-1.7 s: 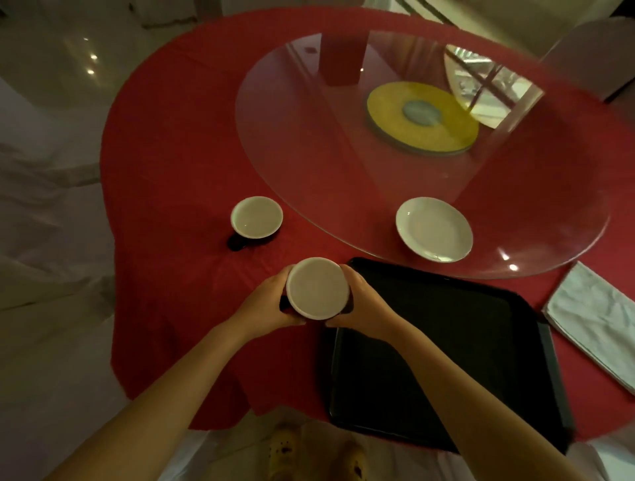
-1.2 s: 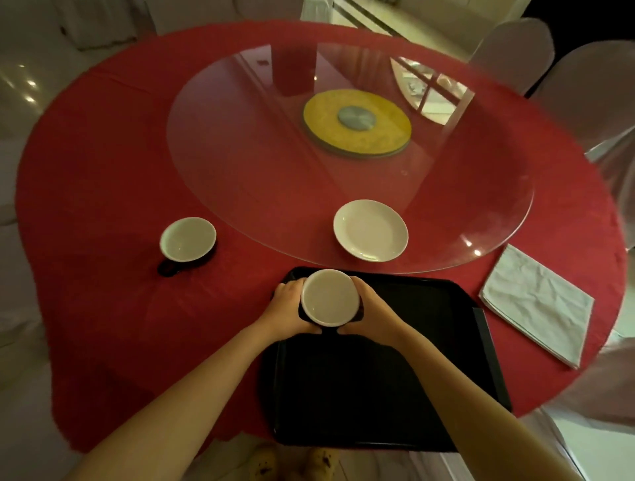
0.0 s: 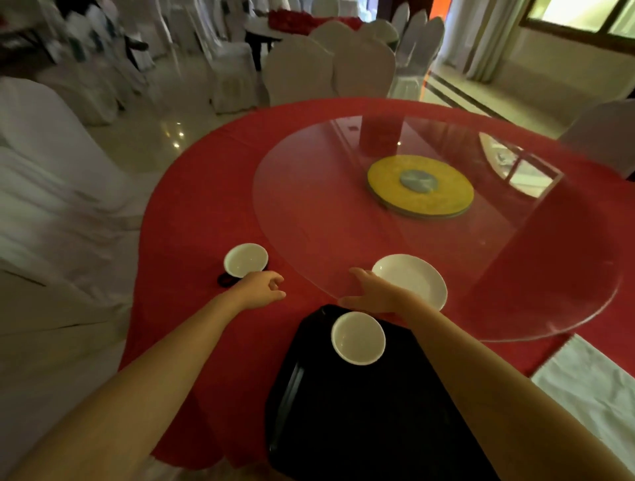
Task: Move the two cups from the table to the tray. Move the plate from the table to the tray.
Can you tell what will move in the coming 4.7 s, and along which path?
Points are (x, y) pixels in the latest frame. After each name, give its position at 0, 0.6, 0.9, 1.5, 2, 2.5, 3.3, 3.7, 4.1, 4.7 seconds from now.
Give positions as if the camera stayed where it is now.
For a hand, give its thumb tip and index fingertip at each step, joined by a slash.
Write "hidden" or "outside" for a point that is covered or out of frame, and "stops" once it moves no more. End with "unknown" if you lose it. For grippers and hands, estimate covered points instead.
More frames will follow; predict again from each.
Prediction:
black cup with white interior: (245, 262) (245, 262) (245, 262) (247, 264) (281, 276) (339, 320) (367, 420) (361, 428) (368, 420) (368, 420)
left hand: (285, 293)/(283, 278) (218, 285)/(204, 261) (225, 288)/(222, 249) (241, 286)/(242, 252) (274, 302)/(277, 262) (330, 349)/(330, 296) (356, 455)/(355, 384) (347, 462)/(348, 387) (315, 408)/(323, 367) (372, 288)/(374, 259)
right hand: (337, 302)/(351, 268) (266, 291)/(282, 258) (256, 289)/(275, 253) (248, 291)/(264, 259) (283, 304)/(299, 268) (342, 353)/(357, 302) (362, 456)/(385, 397) (354, 462)/(381, 404) (379, 465)/(396, 397) (440, 332)/(459, 309)

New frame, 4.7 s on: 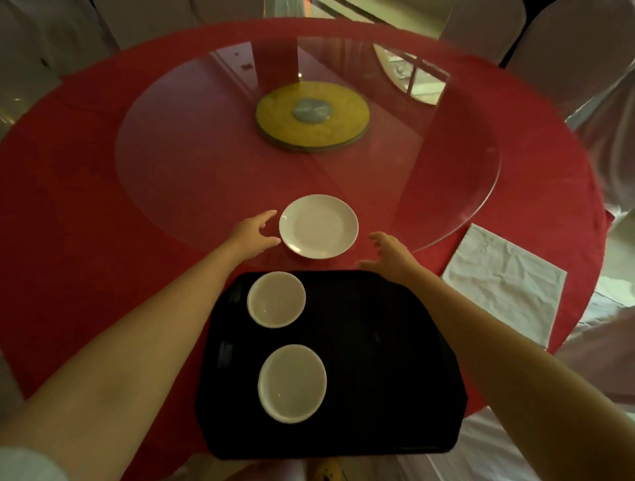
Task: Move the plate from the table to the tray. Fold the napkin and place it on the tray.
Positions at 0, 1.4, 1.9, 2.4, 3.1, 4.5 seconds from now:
small white plate: (319, 226) (350, 261) (367, 319) (367, 320) (365, 314) (365, 314)
white cloth napkin: (506, 284) (506, 284) (506, 284) (506, 284) (506, 284) (497, 294)
left hand: (278, 242)/(273, 210) (307, 266)/(313, 238) (323, 327)/(333, 307) (331, 329)/(330, 312) (410, 286)/(414, 264) (479, 293)/(488, 290)
right hand: (354, 265)/(368, 235) (387, 266)/(386, 233) (409, 324)/(395, 294) (406, 328)/(401, 295) (475, 303)/(474, 280) (562, 331)/(565, 324)

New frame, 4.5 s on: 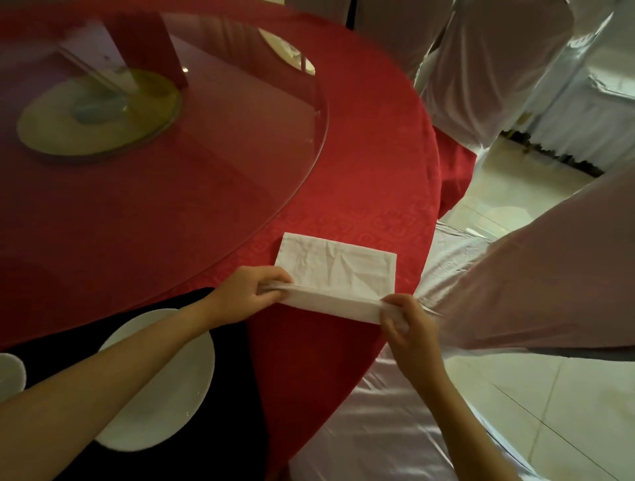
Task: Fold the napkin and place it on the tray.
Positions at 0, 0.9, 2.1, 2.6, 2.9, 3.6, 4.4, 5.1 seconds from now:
white cloth napkin: (335, 279) (344, 269) (338, 268) (337, 267) (323, 256) (309, 256) stops
left hand: (285, 294)/(293, 289) (307, 239)/(307, 208) (352, 271)/(349, 238) (353, 272)/(352, 241) (324, 222)/(337, 239) (300, 246)/(287, 223) (288, 260)/(273, 224) (303, 261)/(298, 228)
right hand: (382, 312)/(382, 303) (395, 252)/(406, 240) (390, 273)/(404, 261) (387, 257)/(394, 258) (352, 228)/(337, 233) (324, 284)/(325, 262) (331, 287)/(330, 274) (307, 268)/(322, 241)

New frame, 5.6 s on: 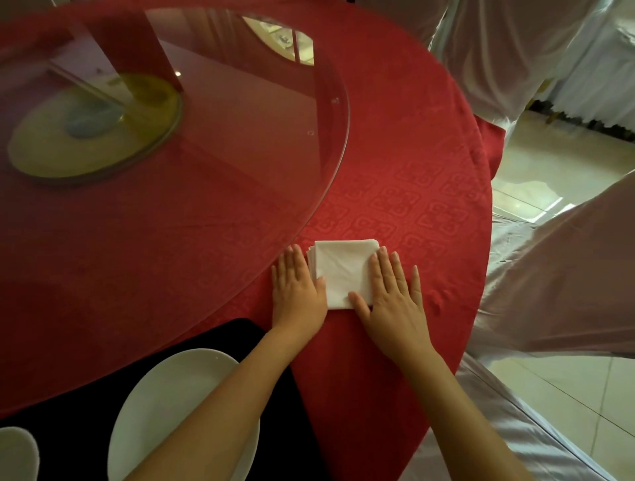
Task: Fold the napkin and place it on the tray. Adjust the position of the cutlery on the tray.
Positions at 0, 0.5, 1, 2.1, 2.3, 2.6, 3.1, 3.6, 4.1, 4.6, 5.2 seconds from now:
small white plate: (183, 423) (183, 423) (183, 423) (183, 423) (183, 423) (183, 423) (183, 423) (185, 434) (197, 414) (194, 419) (194, 419)
white cloth napkin: (345, 274) (346, 273) (352, 273) outside outside outside outside outside outside outside outside
left hand: (321, 275)/(291, 244) (314, 265)/(310, 268) (320, 265)/(342, 252) outside/(161, 474) outside outside outside outside outside/(152, 472) outside outside
right hand: (352, 290)/(377, 250) (375, 261)/(376, 241) (378, 255)/(375, 252) outside outside outside outside outside/(243, 445) (258, 462)/(258, 425) outside outside

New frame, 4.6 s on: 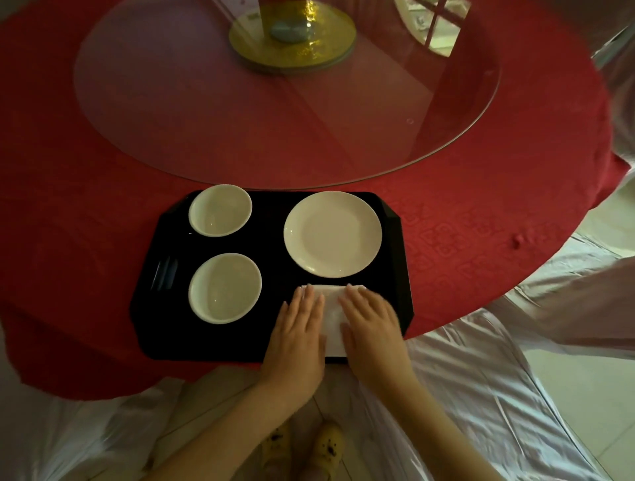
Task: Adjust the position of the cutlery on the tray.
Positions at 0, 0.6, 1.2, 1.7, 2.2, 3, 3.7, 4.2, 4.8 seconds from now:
black cup with white interior: (225, 289) (225, 289) (225, 289) (225, 289) (225, 289) (214, 290) (208, 299) stops
left hand: (323, 325)/(315, 287) (327, 332)/(317, 289) (330, 334)/(320, 290) (310, 313)/(302, 272) (179, 281)/(171, 256) (179, 320)/(188, 264) (175, 310)/(196, 264) (147, 233)/(155, 199) (179, 223)/(199, 194)
right hand: (343, 324)/(340, 292) (336, 333)/(346, 283) (356, 337)/(370, 290) (372, 308)/(385, 270) (284, 298)/(294, 257) (218, 322)/(246, 259) (191, 335)/(240, 283) (240, 235)/(270, 208) (216, 241)/(242, 201)

